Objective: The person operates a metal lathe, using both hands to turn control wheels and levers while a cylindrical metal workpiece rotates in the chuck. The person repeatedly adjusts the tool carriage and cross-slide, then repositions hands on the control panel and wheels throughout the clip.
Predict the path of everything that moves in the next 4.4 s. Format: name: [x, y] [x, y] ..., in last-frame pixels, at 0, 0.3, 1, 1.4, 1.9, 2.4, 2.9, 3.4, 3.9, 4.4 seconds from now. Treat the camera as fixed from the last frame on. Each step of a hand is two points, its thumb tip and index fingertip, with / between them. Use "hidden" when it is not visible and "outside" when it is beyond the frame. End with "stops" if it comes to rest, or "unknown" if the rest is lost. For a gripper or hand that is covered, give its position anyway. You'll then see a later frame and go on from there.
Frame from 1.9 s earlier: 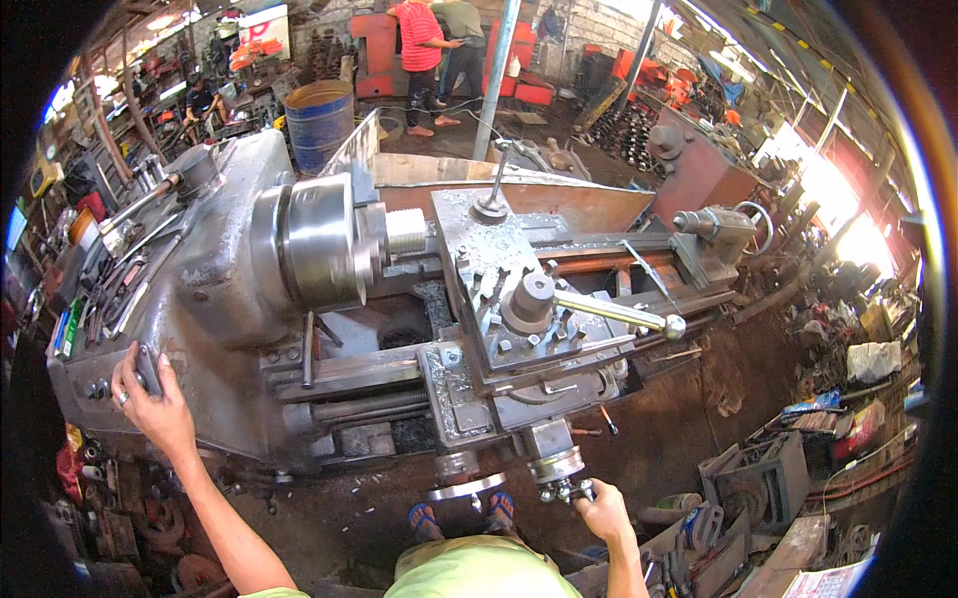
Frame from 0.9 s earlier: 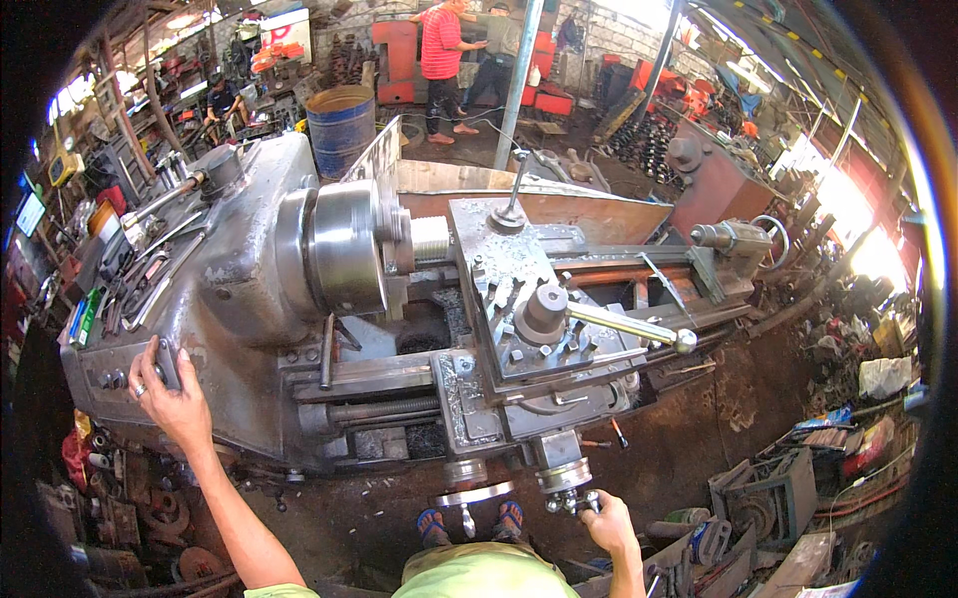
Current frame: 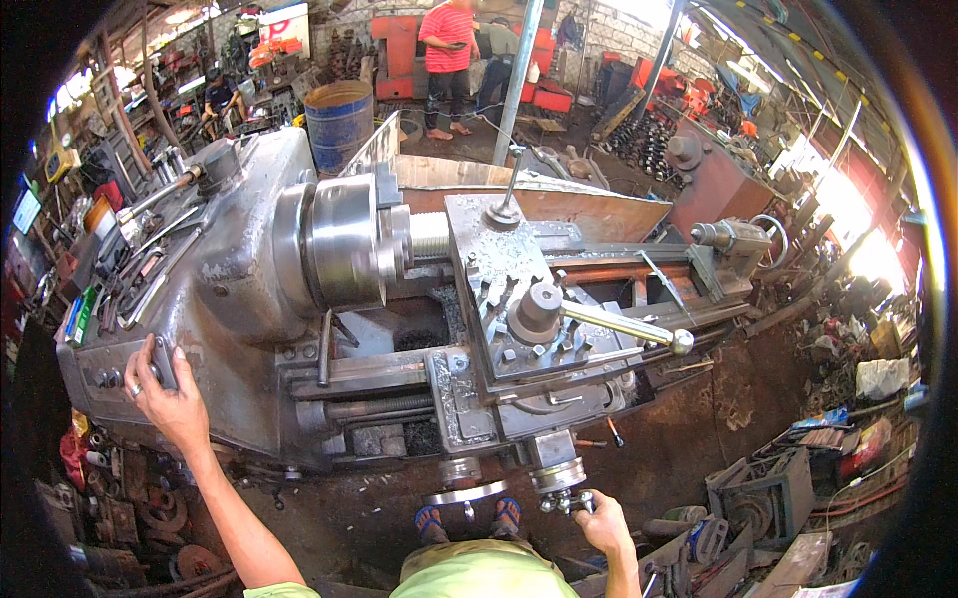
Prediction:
right hand: [579, 514]/[581, 503] [579, 515]/[580, 502] [576, 516]/[577, 503] [575, 516]/[575, 502] [576, 519]/[576, 504] [573, 521]/[572, 504] [576, 520]/[568, 511] [529, 543]/[527, 538] [536, 517]/[544, 515] [543, 514]/[548, 521]

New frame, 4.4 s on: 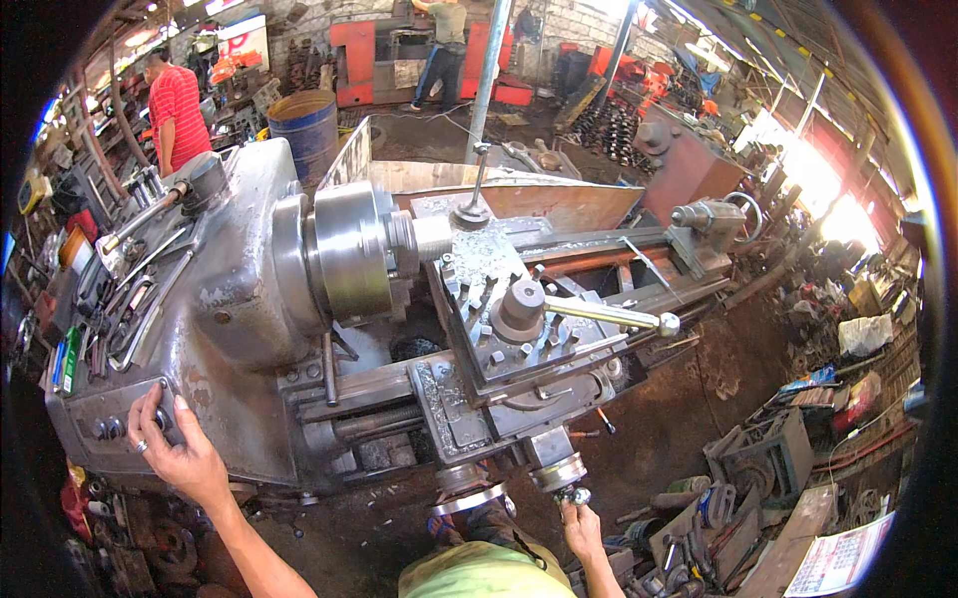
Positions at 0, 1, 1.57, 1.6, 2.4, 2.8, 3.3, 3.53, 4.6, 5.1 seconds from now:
small dark gray rectangular block: [171, 414] [170, 416] [172, 420] [171, 420] [170, 419] [151, 411] [158, 410] [156, 408] [172, 411] [174, 414]
left hand: [171, 403]/[153, 388] [173, 404]/[156, 389] [173, 411]/[156, 395] [174, 411]/[155, 396] [171, 407]/[153, 393] [156, 391]/[140, 378] [164, 396]/[133, 384] [165, 395]/[131, 383] [180, 400]/[149, 383] [182, 402]/[155, 386]
right hand: [564, 501]/[568, 508] [566, 502]/[583, 493] [536, 519]/[570, 488] [538, 515]/[568, 486] [547, 504]/[562, 492] [547, 504]/[558, 490] [587, 440]/[606, 424] [582, 436]/[592, 426] [619, 419]/[628, 407] [533, 529]/[570, 484]

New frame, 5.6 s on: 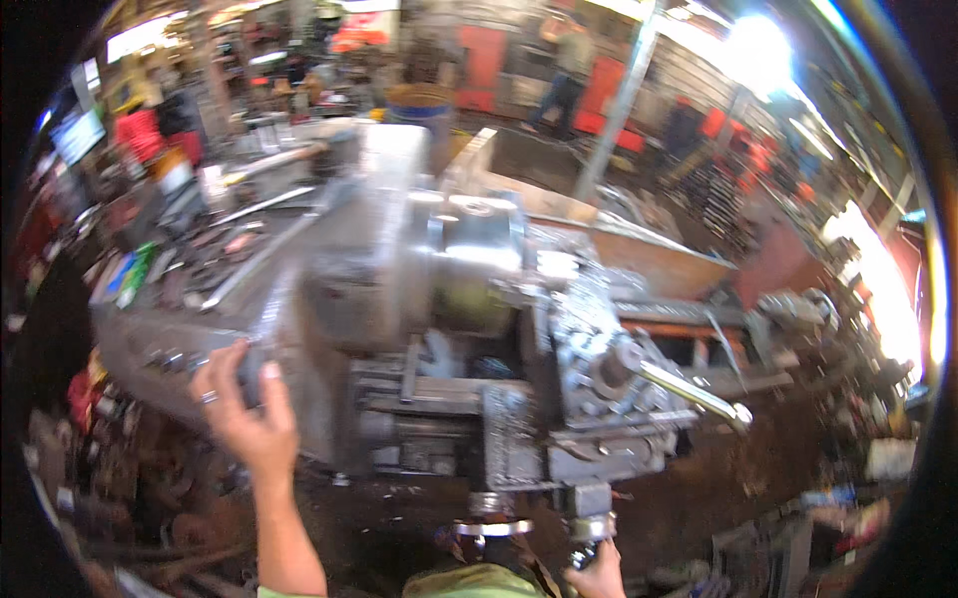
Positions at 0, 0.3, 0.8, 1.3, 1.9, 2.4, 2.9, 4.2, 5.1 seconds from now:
small dark gray rectangular block: [250, 378] [267, 368] [270, 358] [263, 360] [258, 360] [256, 380] [441, 527] hidden hidden
left hand: [265, 369]/[241, 346] [280, 361]/[257, 341] [280, 353]/[255, 336] [271, 348]/[249, 334] [267, 350]/[250, 337] [279, 377]/[247, 358] [439, 542]/[430, 527] [401, 546]/[397, 542] [405, 527]/[394, 528]
right hand: [564, 566]/[589, 537] [581, 563]/[588, 543] [578, 557]/[589, 545] [573, 563]/[590, 545] [573, 560]/[590, 540] [568, 561]/[590, 543] [571, 566]/[597, 542] [585, 572]/[591, 560] [591, 570]/[580, 559]

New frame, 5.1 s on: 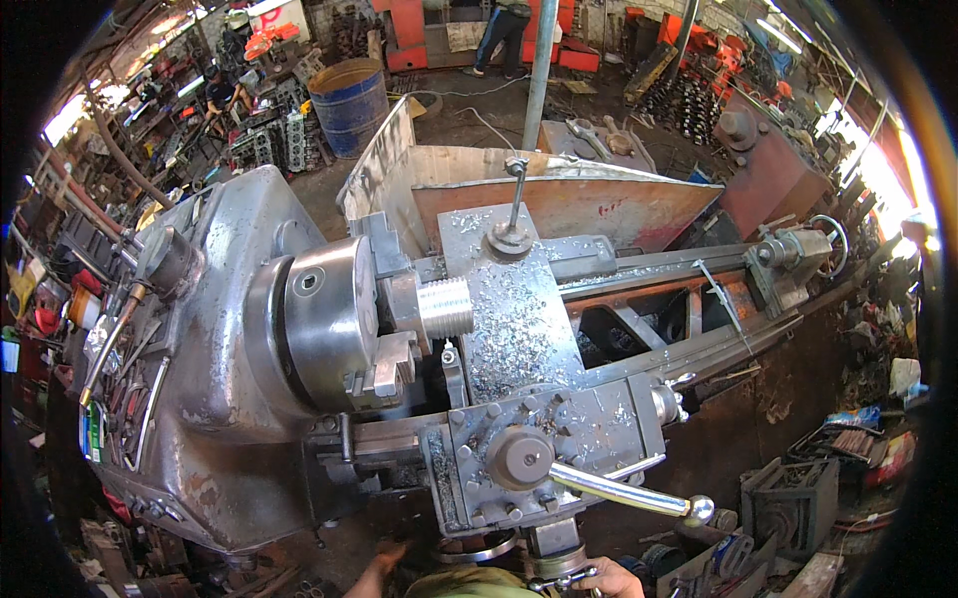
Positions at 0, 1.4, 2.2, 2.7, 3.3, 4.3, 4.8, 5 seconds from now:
left hand: [411, 538]/[405, 538] [396, 564]/[385, 562] [403, 575]/[397, 574] [408, 574]/[399, 570] [407, 573]/[398, 571] [409, 581]/[401, 575] [406, 575]/[397, 575] [407, 566]/[398, 565]
right hand: [576, 585]/[565, 573] [664, 380]/[653, 387] [674, 367]/[663, 364] [664, 369]/[664, 365] [662, 343]/[668, 335] [656, 343]/[657, 344] [658, 337]/[662, 335] [659, 337]/[665, 339]

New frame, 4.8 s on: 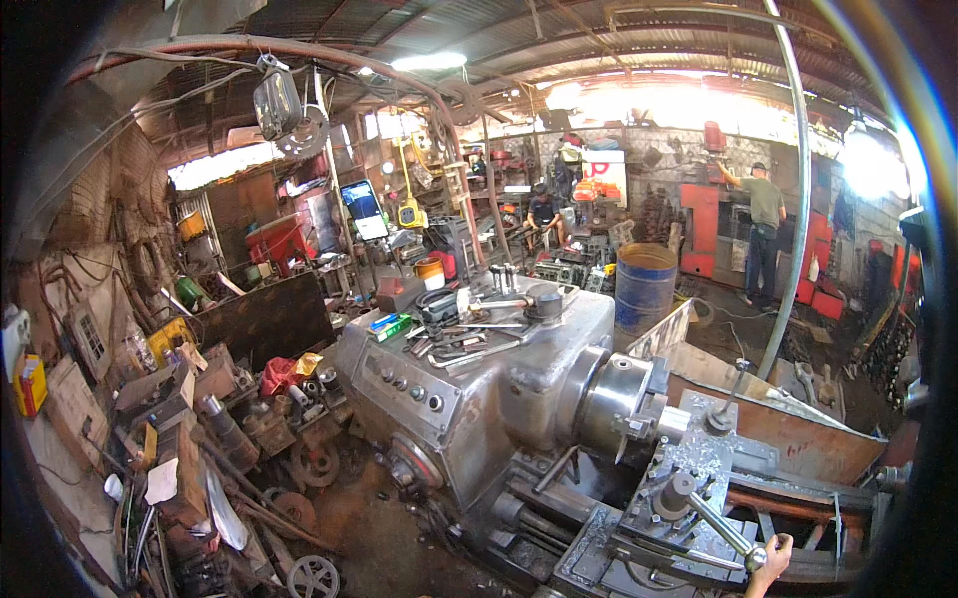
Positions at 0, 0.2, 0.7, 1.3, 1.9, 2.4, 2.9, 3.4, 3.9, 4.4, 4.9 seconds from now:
small dark gray rectangular block: hidden hidden hidden hidden hidden hidden hidden hidden hidden [495, 507] [526, 362]
left hand: outside outside outside outside [459, 594]/[447, 589] outside outside outside/[437, 597] [442, 596]/[435, 590] [502, 512]/[506, 503] [536, 353]/[536, 344]
right hand: [777, 536]/[780, 537] [777, 538]/[780, 545] [771, 534]/[766, 543] [769, 551]/[765, 558] [773, 551]/[761, 563] [760, 573]/[772, 545] [766, 542]/[758, 551] [768, 550]/[762, 552] [770, 551]/[770, 551] [777, 555]/[762, 567] [772, 566]/[762, 572]

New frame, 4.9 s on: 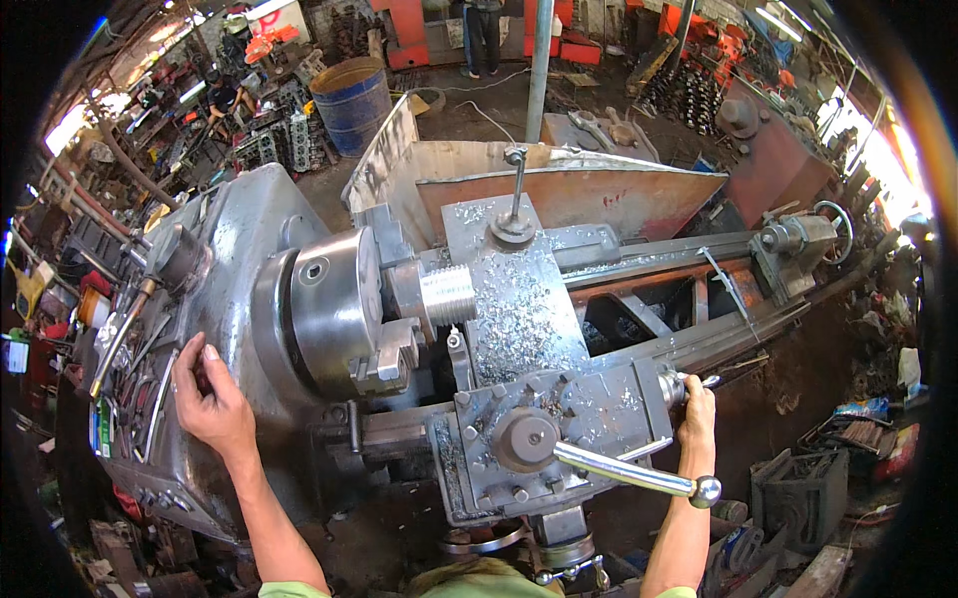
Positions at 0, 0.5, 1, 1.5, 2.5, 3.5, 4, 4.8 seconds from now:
right hand: [687, 373]/[677, 380] [690, 382]/[676, 376] [687, 392]/[677, 368] [686, 393]/[678, 367] [570, 586]/[598, 552] [578, 568]/[550, 576] [584, 562]/[561, 574] [565, 576]/[562, 572]

